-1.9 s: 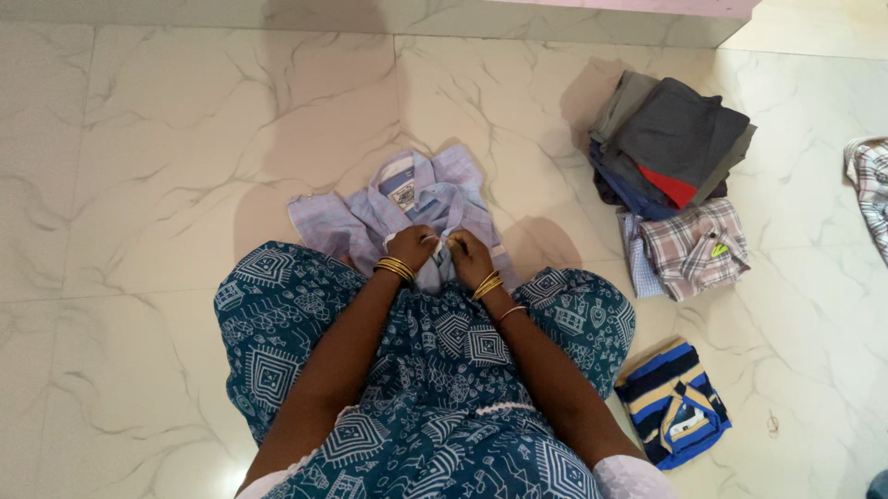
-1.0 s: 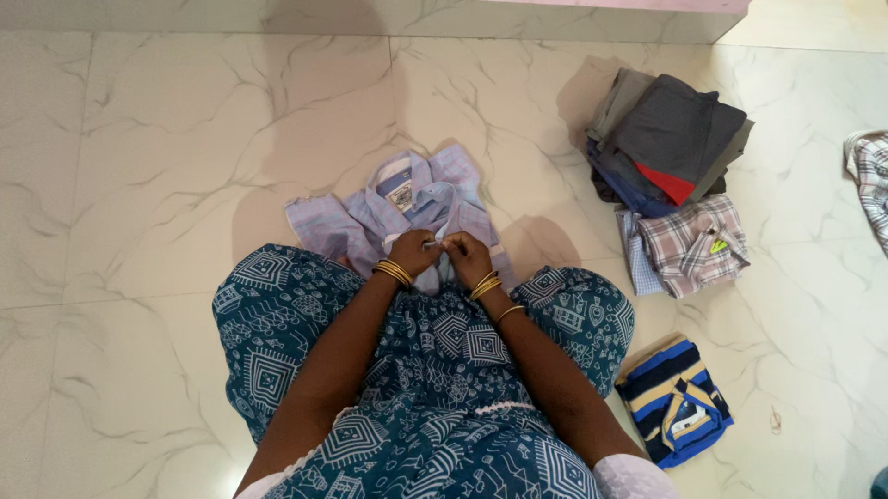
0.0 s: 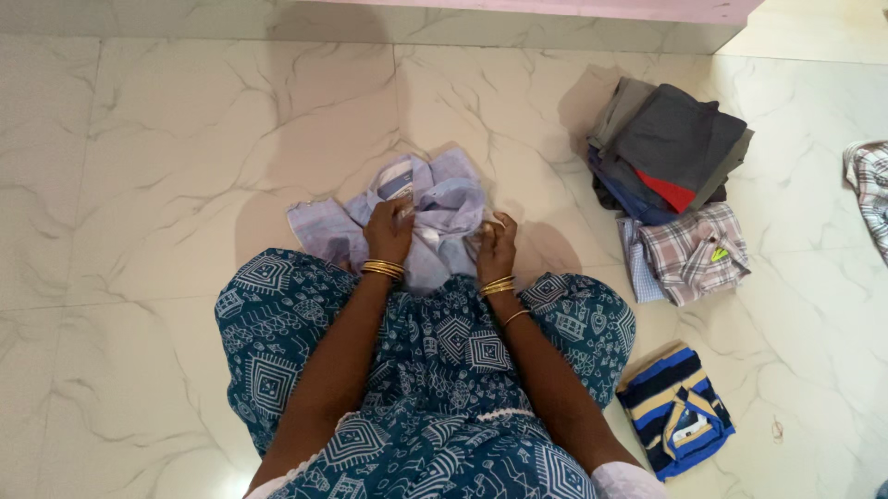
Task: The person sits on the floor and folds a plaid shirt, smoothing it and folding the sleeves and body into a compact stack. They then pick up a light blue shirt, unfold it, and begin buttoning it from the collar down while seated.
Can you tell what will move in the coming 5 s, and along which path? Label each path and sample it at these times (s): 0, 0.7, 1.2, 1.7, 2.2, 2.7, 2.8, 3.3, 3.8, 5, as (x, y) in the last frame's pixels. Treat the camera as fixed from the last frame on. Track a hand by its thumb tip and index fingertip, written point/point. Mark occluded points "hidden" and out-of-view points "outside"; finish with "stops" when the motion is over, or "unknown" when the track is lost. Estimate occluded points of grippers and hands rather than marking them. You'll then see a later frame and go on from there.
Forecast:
left hand: (412, 213)/(405, 202) (451, 273)/(485, 265) (442, 249)/(472, 239) (436, 270)/(469, 292) (435, 242)/(462, 242) (449, 295)/(442, 266) (435, 270)/(428, 259) (416, 222)/(419, 231) (431, 234)/(440, 240) (441, 270)/(438, 257)
right hand: (488, 226)/(493, 218) (495, 259)/(448, 271) (475, 254)/(450, 240) (455, 280)/(443, 273) (465, 269)/(454, 251) (468, 280)/(474, 266) (469, 266)/(476, 262) (534, 227)/(546, 213) (459, 245)/(463, 251) (455, 257)/(454, 257)

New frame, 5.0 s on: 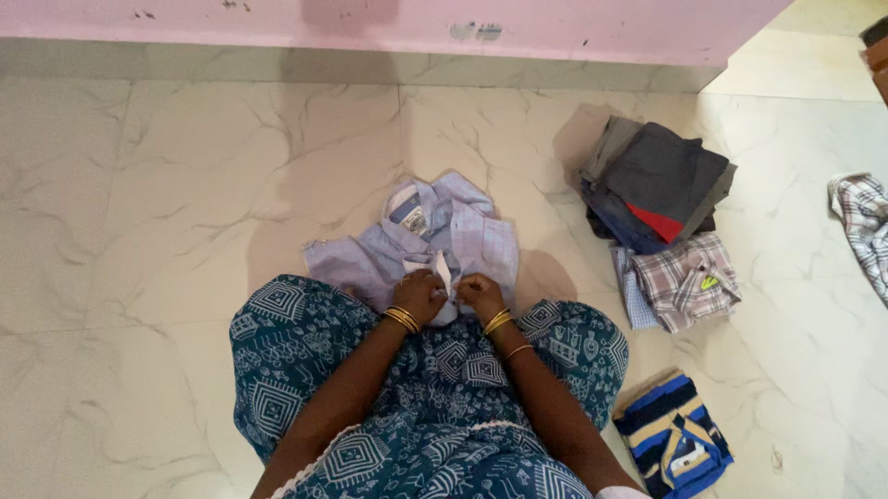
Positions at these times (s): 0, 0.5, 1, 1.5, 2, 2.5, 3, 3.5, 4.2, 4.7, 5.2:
light blue collared shirt: (423, 249) (421, 251) (425, 247) (423, 246) (438, 235) (440, 254) (413, 247) (415, 251) (408, 271) stops
left hand: (443, 297)/(440, 285) (432, 324)/(418, 289) (425, 313)/(417, 284) (424, 310)/(418, 286) (405, 247)/(405, 232) (332, 207)/(324, 191) (431, 292)/(422, 262) (424, 285)/(420, 268) (449, 357)/(451, 352) (427, 292)/(428, 296) (437, 303)/(432, 305)
right hand: (457, 284)/(457, 284) (440, 302)/(446, 302) (441, 301)/(448, 296) (442, 302)/(445, 301) (524, 230)/(520, 223) (580, 193)/(590, 173) (426, 316)/(423, 308) (443, 299)/(441, 291) (434, 306)/(444, 287) (446, 293)/(447, 289) (431, 302)/(435, 299)

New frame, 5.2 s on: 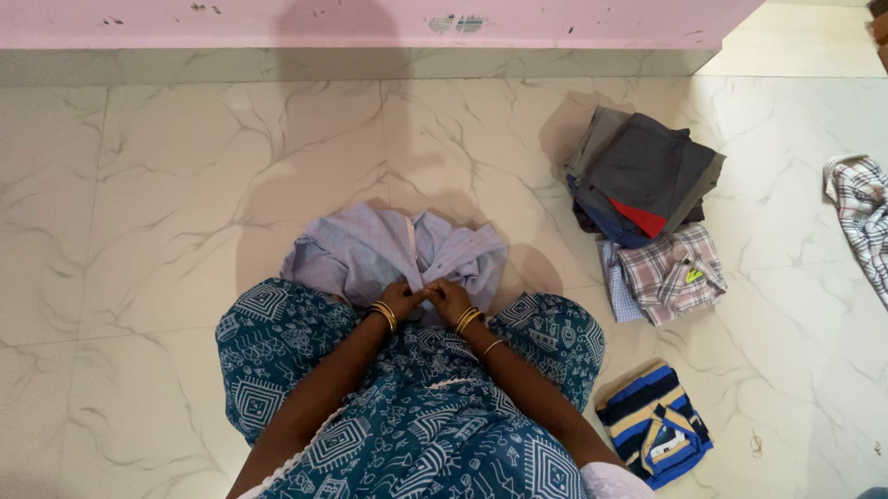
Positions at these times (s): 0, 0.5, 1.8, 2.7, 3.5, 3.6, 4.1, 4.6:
left hand: (430, 291)/(425, 294) (428, 290)/(418, 301) (430, 287)/(423, 294) (421, 283)/(423, 266) (420, 306)/(402, 296) (414, 294)/(408, 287) (409, 277)/(410, 273) (409, 269)/(404, 269)
right hand: (424, 291)/(428, 287) (425, 289)/(423, 286) (429, 288)/(428, 285) (420, 309)/(411, 298) (434, 295)/(444, 294) (430, 302)/(443, 298) (425, 306)/(442, 311) (432, 289)/(442, 297)

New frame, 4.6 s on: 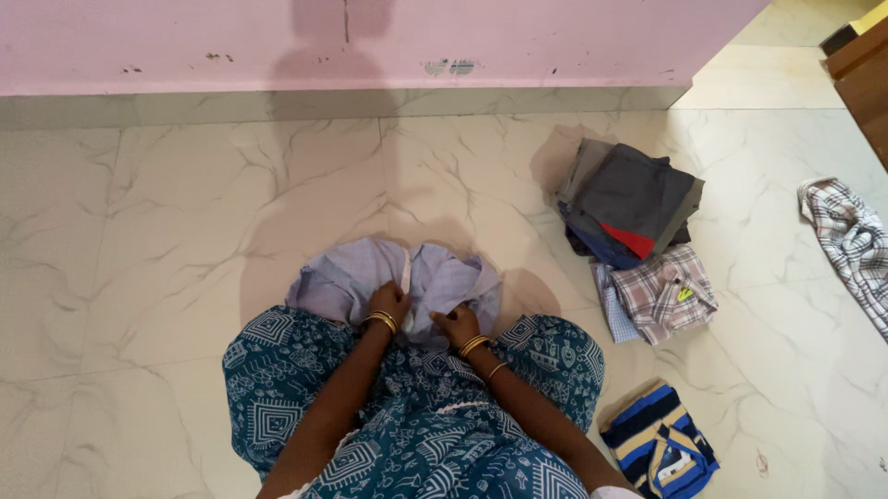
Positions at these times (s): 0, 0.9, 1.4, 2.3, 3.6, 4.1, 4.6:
left hand: (408, 293)/(403, 293) (431, 311)/(431, 302) (428, 307)/(428, 292) (430, 308)/(424, 293) (434, 341)/(419, 337) (425, 350)/(424, 346) (425, 352)/(420, 347)
right hand: (431, 313)/(441, 320) (432, 316)/(440, 315) (435, 313)/(438, 309) (432, 317)/(435, 314) (431, 314)/(439, 325) (425, 345)/(427, 341) (429, 343)/(446, 324)

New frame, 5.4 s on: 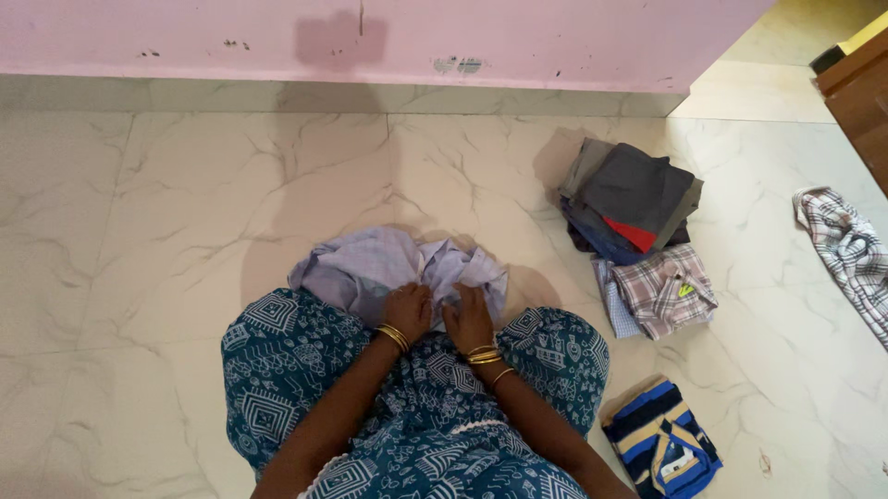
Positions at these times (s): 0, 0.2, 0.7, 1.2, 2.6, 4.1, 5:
left hand: (432, 303)/(426, 301) (419, 288)/(421, 273) (400, 294)/(392, 296) (410, 278)/(401, 283) (398, 268)/(400, 258) (426, 297)/(429, 283) (435, 303)/(436, 300)
right hand: (443, 304)/(454, 286) (445, 297)/(454, 280) (459, 302)/(471, 297) (468, 287)/(474, 295) (445, 284)/(449, 288) (429, 302)/(433, 297) (439, 293)/(439, 287)

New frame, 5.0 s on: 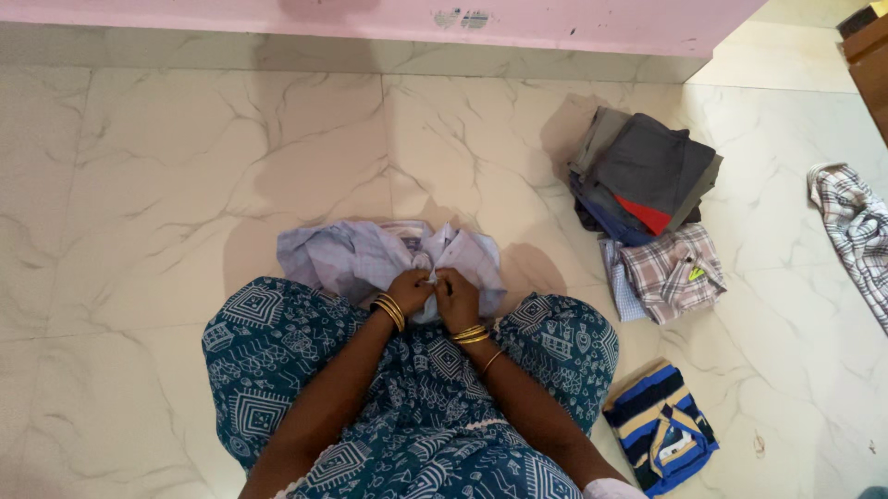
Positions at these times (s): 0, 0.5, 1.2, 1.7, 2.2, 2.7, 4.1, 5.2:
light blue collared shirt: (391, 263) (400, 269) (400, 271) (412, 236) (437, 239) (421, 225) (424, 231) (424, 233)
left hand: (433, 285)/(433, 281) (395, 249)/(393, 242) (393, 269)/(356, 248) (378, 231)/(375, 217) (381, 219)/(357, 188) (411, 285)/(408, 255) (410, 273)/(413, 265) (413, 263)/(408, 255)
right hand: (438, 278)/(438, 272) (406, 324)/(409, 322) (457, 261)/(465, 237) (497, 244)/(506, 233) (522, 214)/(544, 192) (428, 286)/(434, 262) (426, 273)/(433, 270) (448, 257)/(448, 266)

